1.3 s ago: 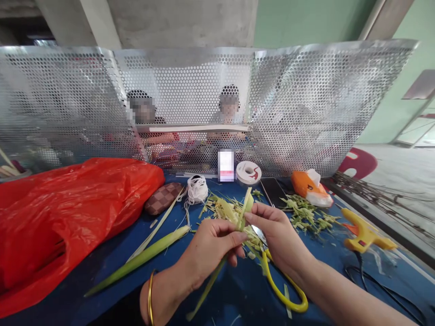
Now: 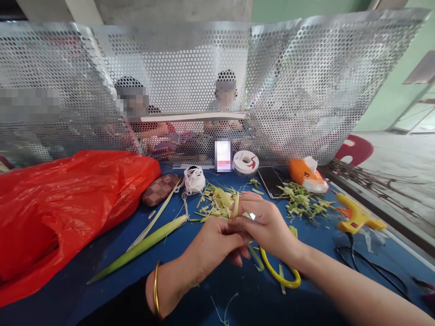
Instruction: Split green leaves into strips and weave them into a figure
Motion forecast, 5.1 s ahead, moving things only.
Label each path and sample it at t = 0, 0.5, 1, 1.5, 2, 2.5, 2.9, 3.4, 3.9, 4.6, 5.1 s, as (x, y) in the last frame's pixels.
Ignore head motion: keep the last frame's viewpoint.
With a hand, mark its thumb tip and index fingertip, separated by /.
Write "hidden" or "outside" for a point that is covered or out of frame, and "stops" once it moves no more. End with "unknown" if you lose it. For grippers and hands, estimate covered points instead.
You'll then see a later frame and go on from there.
woven green leaf strips: (234, 218) (231, 217) (234, 217) (230, 209) (226, 203) (225, 205) (231, 207) (233, 217) (226, 208) (226, 207) (232, 214)
left hand: (254, 237)/(252, 249) (254, 237)/(252, 247) (241, 213)/(246, 225) (234, 204)/(238, 209) (234, 208)/(235, 200) (238, 208)/(234, 204) (239, 212)/(237, 207) (247, 219)/(238, 224) (233, 207)/(228, 207) (226, 205)/(224, 203) (233, 219)/(228, 214)
right hand: (234, 215)/(241, 229) (234, 211)/(234, 223) (234, 203)/(237, 216) (246, 194)/(245, 204) (228, 219)/(231, 237) (228, 223)/(237, 241) (246, 201)/(254, 217) (235, 201)/(237, 210) (233, 216)/(239, 232) (233, 210)/(235, 216) (237, 207)/(236, 218)

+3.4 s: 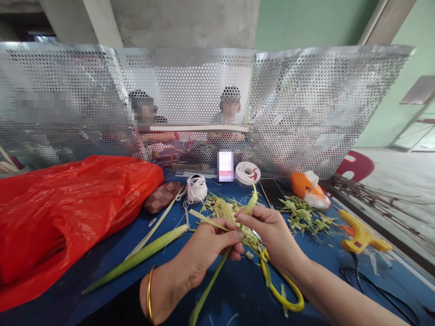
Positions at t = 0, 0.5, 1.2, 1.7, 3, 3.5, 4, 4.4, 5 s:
woven green leaf strips: (237, 229) (230, 220) (230, 219) (236, 226) (231, 243) (224, 239) (230, 244) (232, 224) (218, 296)
left hand: (250, 232)/(241, 237) (237, 219)/(231, 218) (231, 217)/(228, 215) (237, 231)/(231, 226) (244, 246)/(241, 249) (247, 234)/(247, 231) (246, 263)/(246, 269) (228, 217)/(237, 225) (228, 295)/(225, 284)
right hand: (239, 213)/(240, 222) (236, 228)/(242, 245) (237, 223)/(238, 228) (241, 219)/(240, 230) (237, 230)/(229, 217) (228, 242)/(227, 244) (236, 237)/(230, 250) (276, 222)/(265, 222) (237, 300)/(241, 324)

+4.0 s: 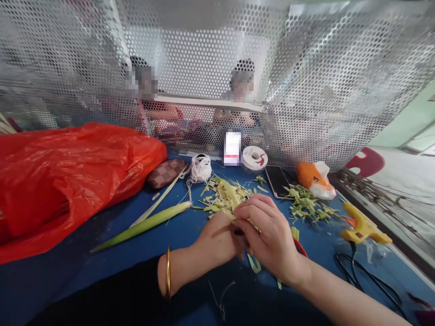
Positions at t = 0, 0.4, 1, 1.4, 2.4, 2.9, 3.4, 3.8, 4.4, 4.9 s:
woven green leaf strips: (235, 220) (242, 201) (221, 265) (218, 266) (217, 272) (209, 257) (220, 267) (222, 262) (251, 284) (249, 302)
left hand: (248, 239)/(248, 244) (238, 193)/(246, 202) (231, 264)/(228, 255) (223, 266)/(222, 243) (222, 258)/(219, 249) (220, 254)/(214, 243) (235, 270)/(226, 258) (232, 263)/(225, 253) (241, 309)/(257, 278) (260, 318)/(254, 294)
right hand: (243, 214)/(235, 225) (293, 201)/(277, 202) (240, 269)/(241, 289) (217, 304)/(219, 297) (218, 300)/outside (214, 317)/outside (235, 266)/(240, 289) (250, 258)/(242, 262) (249, 265)/(249, 273) (243, 287)/(248, 290)

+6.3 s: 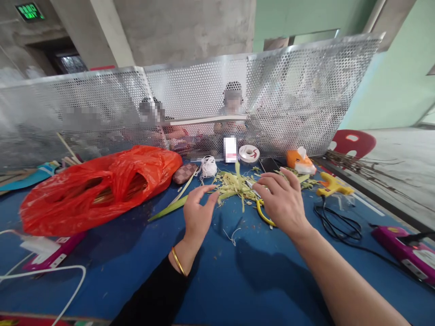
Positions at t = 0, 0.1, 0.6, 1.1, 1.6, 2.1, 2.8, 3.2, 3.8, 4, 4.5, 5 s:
woven green leaf strips: (238, 188) (236, 198) (238, 203) (242, 204) (238, 210) (223, 202) (244, 229) (219, 213) (222, 212) (224, 212) (229, 209) (230, 210)
left hand: (217, 192)/(215, 188) (230, 199)/(226, 192) (238, 206)/(238, 203) (232, 203)/(228, 200) (245, 215)/(246, 218) (228, 198)/(228, 196) (250, 229)/(249, 237) (224, 202)/(225, 204) (228, 203)/(227, 204) (232, 206)/(232, 206) (229, 204)/(231, 204) (232, 202)/(233, 204)
right hand: (263, 185)/(254, 190) (257, 190)/(248, 195) (241, 197)/(241, 202) (242, 197)/(247, 206) (237, 204)/(239, 210) (233, 210)/(239, 223) (235, 211)/(237, 217) (229, 229)/(225, 231) (221, 236)/(219, 239) (225, 228)/(226, 236) (236, 201)/(244, 211) (234, 204)/(237, 213)

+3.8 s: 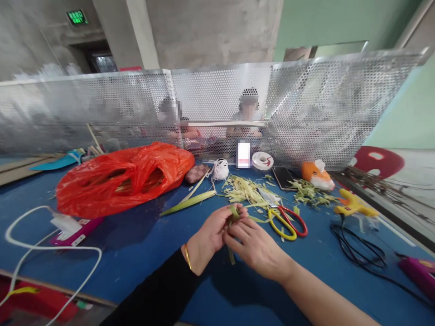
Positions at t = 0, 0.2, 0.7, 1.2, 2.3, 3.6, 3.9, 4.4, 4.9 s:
woven green leaf strips: (235, 216) (237, 216) (242, 214) (243, 215) (246, 217) stops
left hand: (241, 208)/(240, 208) (245, 211)/(245, 211) (242, 208)/(244, 208) (246, 206)/(246, 209) (254, 216)/(253, 216) (249, 219)/(245, 216) (246, 218)/(249, 216) (246, 218)/(250, 217) (249, 220)/(245, 218)
right hand: (232, 239)/(229, 242) (238, 232)/(238, 240) (250, 206)/(256, 217) (248, 209)/(249, 218) (248, 210)/(251, 212) (253, 209)/(258, 222) (257, 213)/(261, 220) (257, 215)/(262, 222) (252, 216)/(261, 223)

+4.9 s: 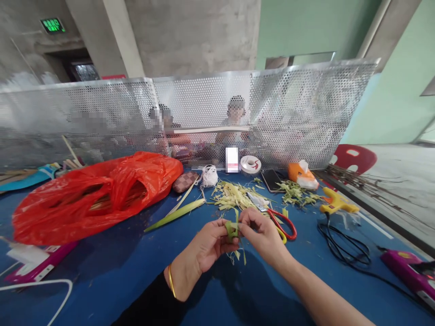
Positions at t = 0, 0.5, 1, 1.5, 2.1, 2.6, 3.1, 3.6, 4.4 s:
woven green leaf strips: (232, 229) (235, 224) (236, 223) (237, 225) (235, 219) (234, 222) (234, 226) stops
left hand: (237, 230)/(234, 228) (235, 229)/(238, 224) (238, 225)/(235, 226) (239, 225)/(236, 228) (235, 221)/(231, 222) (240, 226)/(234, 221) (242, 230)/(233, 219) (242, 223)/(244, 228) (245, 226)/(241, 231)
right hand: (240, 225)/(249, 233) (243, 222)/(252, 230) (243, 223)/(253, 231) (243, 226)/(251, 234) (242, 214)/(244, 218) (239, 220)/(246, 226) (234, 222)/(241, 220) (236, 220)/(242, 216) (239, 222)/(243, 226)

